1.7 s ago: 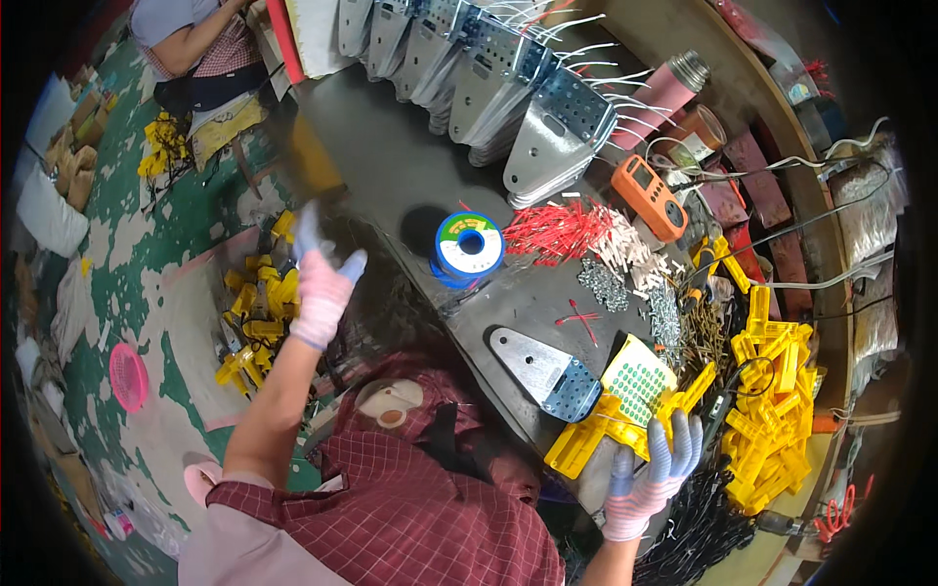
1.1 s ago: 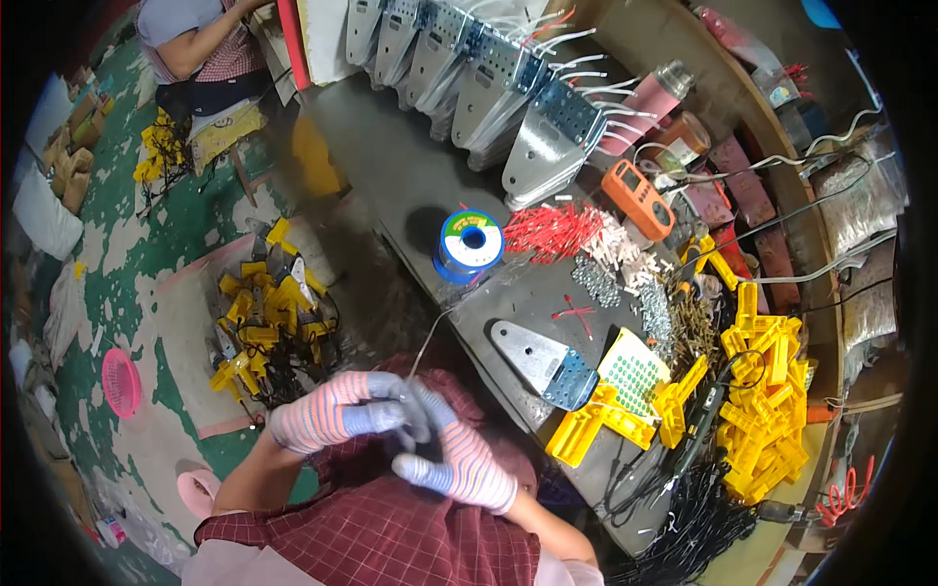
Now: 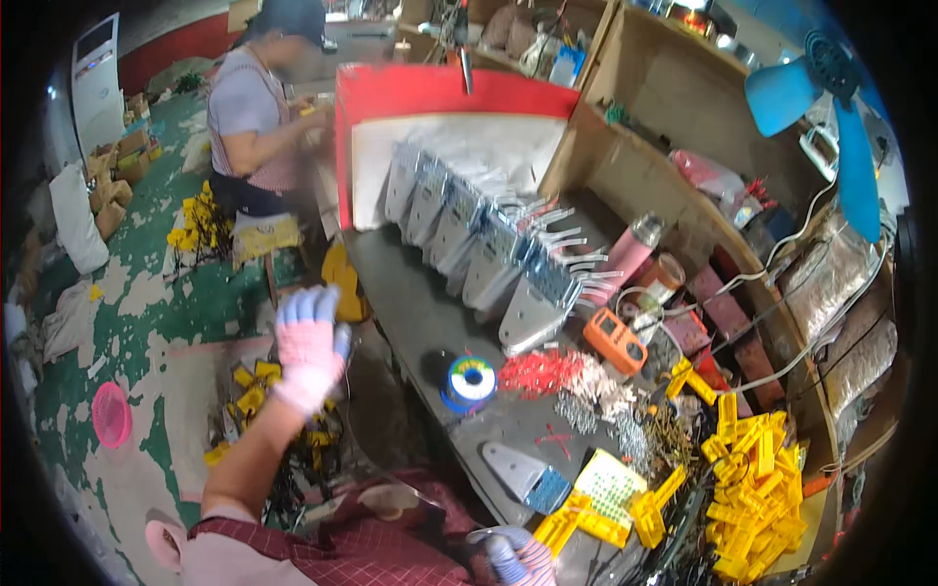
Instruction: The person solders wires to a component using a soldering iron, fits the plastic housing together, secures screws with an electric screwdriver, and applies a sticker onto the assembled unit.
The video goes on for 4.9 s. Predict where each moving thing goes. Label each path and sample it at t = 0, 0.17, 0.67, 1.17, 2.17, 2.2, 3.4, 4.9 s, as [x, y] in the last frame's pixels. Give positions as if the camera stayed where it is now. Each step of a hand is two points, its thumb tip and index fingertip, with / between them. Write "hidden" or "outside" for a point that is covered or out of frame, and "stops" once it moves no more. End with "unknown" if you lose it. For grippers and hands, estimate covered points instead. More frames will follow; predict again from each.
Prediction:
soldering iron: hidden hidden hidden hidden [722, 449] [728, 467] [682, 519] [688, 544]
strand of solder wire: [384, 472] [457, 493] [479, 492] [511, 510] hidden hidden [564, 503] [570, 535]
left hand: [342, 325]/[335, 288] [440, 477]/[454, 455] [425, 481]/[432, 474] [497, 522]/[501, 511] [528, 481]/[524, 472] [527, 482]/[523, 472] [565, 506]/[575, 495] [557, 530]/[567, 521]
right hand: [492, 540]/[475, 540] [476, 535]/[470, 528] [549, 526]/[547, 518] [529, 536]/[523, 522] [696, 440]/[710, 424] [709, 458]/[720, 446] [681, 524]/[697, 519] [703, 550]/[707, 542]

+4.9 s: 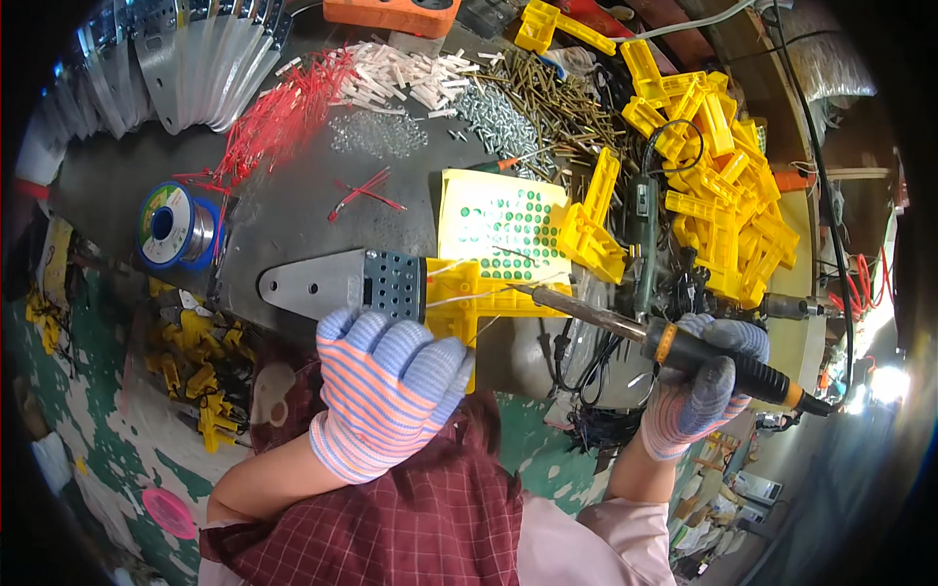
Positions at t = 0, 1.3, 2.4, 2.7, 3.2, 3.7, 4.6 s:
soldering iron: [692, 352] [673, 355] [665, 136] [579, 49] [522, 43] stops
black power cord: [577, 363] [577, 363] hidden hidden [572, 309] [561, 302] [558, 349]
left hand: [451, 359]/[450, 350] [461, 343]/[462, 327] [392, 347]/[390, 320] [360, 378]/[364, 352] [296, 352]/[317, 341] [542, 292]/[522, 278] [493, 294]/[502, 277]
right hand: [721, 367]/[718, 328] [701, 366]/[703, 329] [632, 123]/[663, 99] [551, 48]/[568, 25] [586, 295]/[592, 278] [566, 308]/[579, 296] [541, 308]/[546, 302]

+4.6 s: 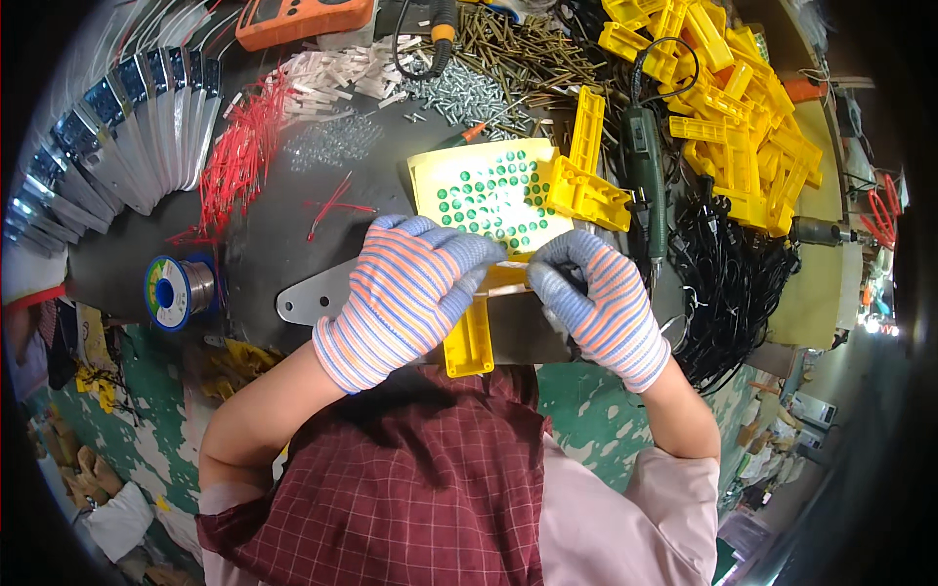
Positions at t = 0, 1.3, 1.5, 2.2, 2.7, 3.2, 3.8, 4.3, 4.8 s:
small green and orange screwdriver: [466, 135] [466, 135] [466, 135] [466, 135] [466, 135] [523, 164] [674, 270] [572, 283] [601, 301]
black power cord: [564, 315] [558, 281] [545, 274] [548, 262] [547, 260] [562, 319] stops
left hand: [481, 274]/[487, 255] [475, 260]/[473, 243] [474, 264]/[472, 242] [471, 261]/[468, 241] [467, 254]/[455, 229] [464, 255]/[453, 226] [462, 255]/[454, 230] [464, 257]/[457, 232] [501, 241]/[485, 178]
right hand: [534, 279]/[541, 271] [470, 319]/[480, 298] [474, 306]/[485, 297] [493, 288]/[501, 284] [481, 309]/[487, 273] [495, 136]/[464, 125] [648, 283]/[646, 236] [655, 279]/[535, 269] [601, 294]/[555, 303]

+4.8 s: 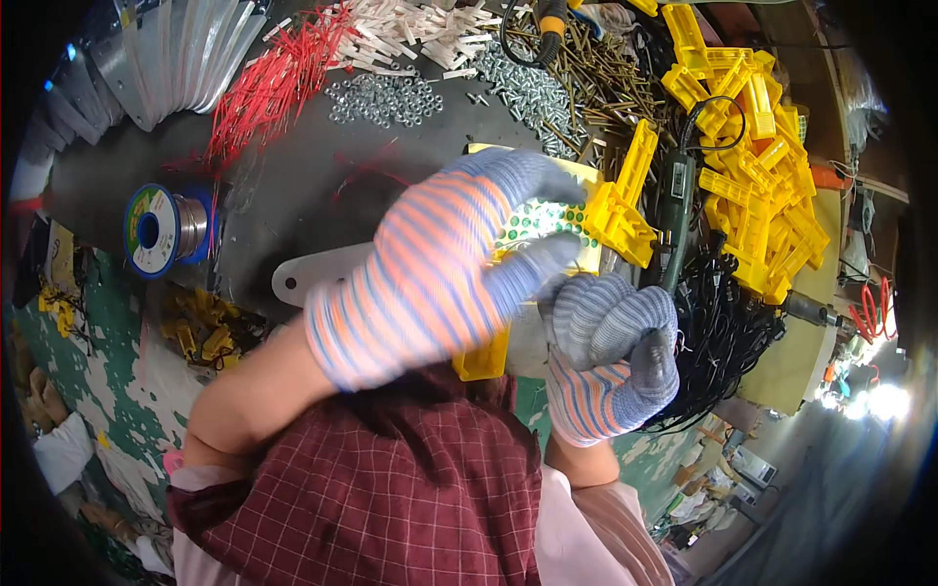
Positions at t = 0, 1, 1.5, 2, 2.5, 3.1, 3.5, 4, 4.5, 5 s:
yellow housing half with metal heating plate: [472, 355] [450, 290] [402, 287] [388, 279] [412, 338] [397, 260] [421, 315] [418, 299] stops
small green and orange screwdriver: [645, 349] [517, 119] stops
yellow plastic housing half: [623, 208] [623, 208] [623, 208] [623, 208] [623, 208] [623, 208] [623, 208] [624, 216] [663, 144] [662, 149]
black power cord: [580, 347] [580, 347] [575, 337] [551, 294] [543, 289] [595, 349] [598, 337] [601, 346] stops
left hand: [562, 264]/[562, 194] [443, 328]/[444, 236] [389, 324]/[408, 233] [368, 318]/[388, 224] [472, 307]/[486, 237] [422, 328]/[429, 310] [417, 329]/[436, 297] [419, 299]/[482, 261] [402, 325]/[471, 271] [393, 333]/[465, 276]
right hand: [656, 345]/[602, 341] [585, 190]/[585, 142] [568, 356]/[584, 340] [577, 308]/[568, 286] [573, 305]/[563, 280] [464, 282]/[477, 271] [462, 276]/[479, 252] [649, 186]/[622, 162] [658, 180]/[690, 163] [719, 159]/[709, 177]

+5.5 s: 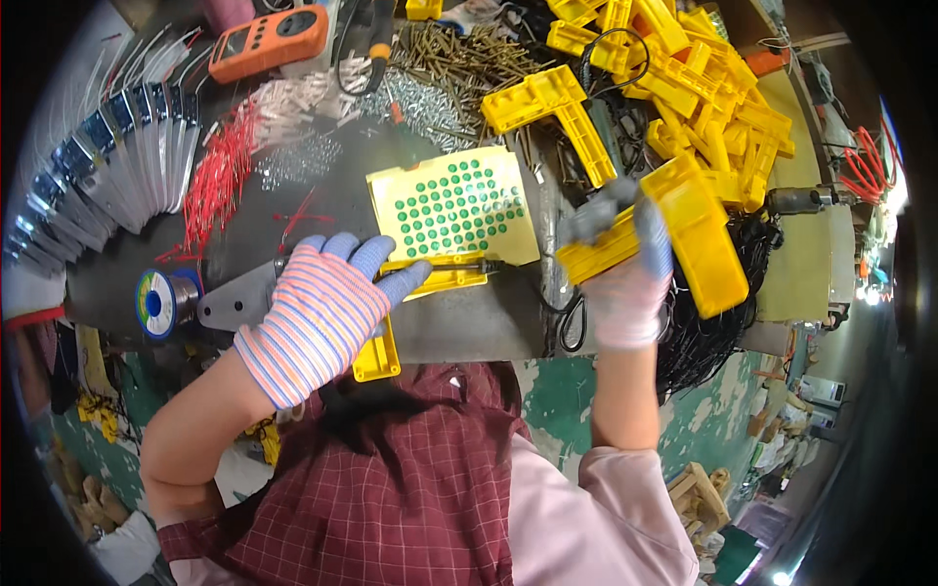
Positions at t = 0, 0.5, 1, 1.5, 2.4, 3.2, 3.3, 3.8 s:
yellow housing half with metal heating plate: [355, 305] [355, 310] [340, 294] [337, 281] [335, 293] [357, 289] [360, 289] [348, 293]
small green and orange screwdriver: [402, 132] [402, 132] [402, 132] [402, 132] [402, 132] [402, 132] [402, 132] [485, 127]
yellow plastic housing cover: [674, 227] [562, 293] [390, 297] [393, 287] [385, 290] [394, 290] [399, 291] [390, 294]
left hand: [370, 317]/[417, 262] [381, 311]/[411, 270] [368, 419]/[352, 402] [370, 364]/[373, 316] [370, 338]/[407, 333] [426, 364]/[432, 345] [427, 366]/[433, 348] [359, 152]/[364, 136]
right hand: [644, 215]/[622, 193] [475, 250]/[489, 247] [421, 305]/[411, 250] [425, 298]/[414, 244] [412, 274]/[406, 234] [353, 246]/[358, 212] [330, 225]/[347, 197] [481, 147]/[498, 121]

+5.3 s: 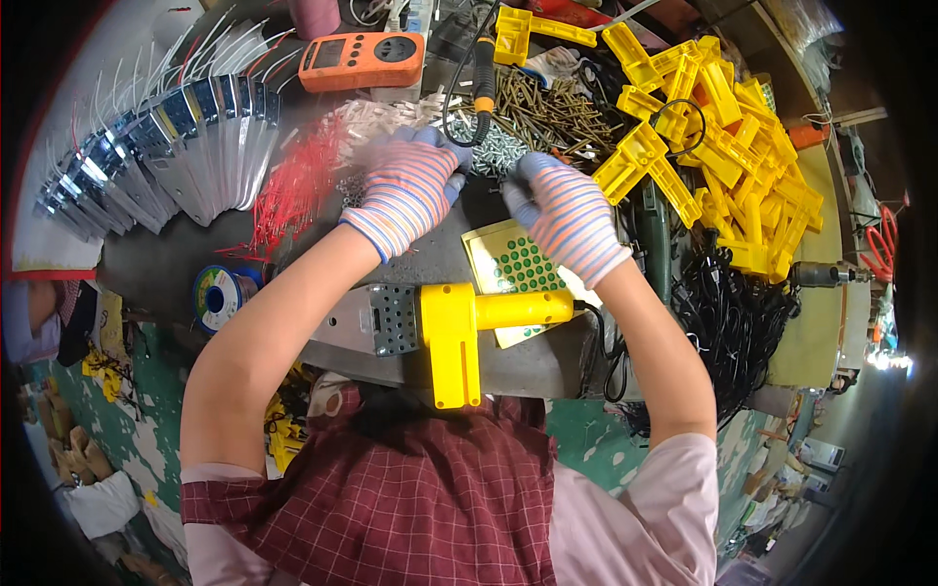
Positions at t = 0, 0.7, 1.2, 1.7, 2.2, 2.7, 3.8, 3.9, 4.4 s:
yellow housing half with metal heating plate: [419, 319] [419, 319] [419, 319] [426, 308] [428, 312] [426, 319] [410, 322] [406, 322] [400, 329]
left hand: [457, 180]/[457, 157] [398, 289]/[405, 274] [436, 417]/[447, 407] [466, 412]/[444, 389] [471, 419]/[452, 389] [471, 177]/[478, 168] [520, 333]/[531, 292] [518, 335]/[527, 292] [518, 330]/[510, 288]
right hand: [512, 191]/[521, 178] [508, 245]/[511, 227] [492, 411]/[501, 400] [494, 332]/[501, 315] [467, 283]/[475, 256] [532, 192]/[539, 181] [533, 338]/[547, 327] [536, 334]/[550, 323] [603, 289]/[606, 273]

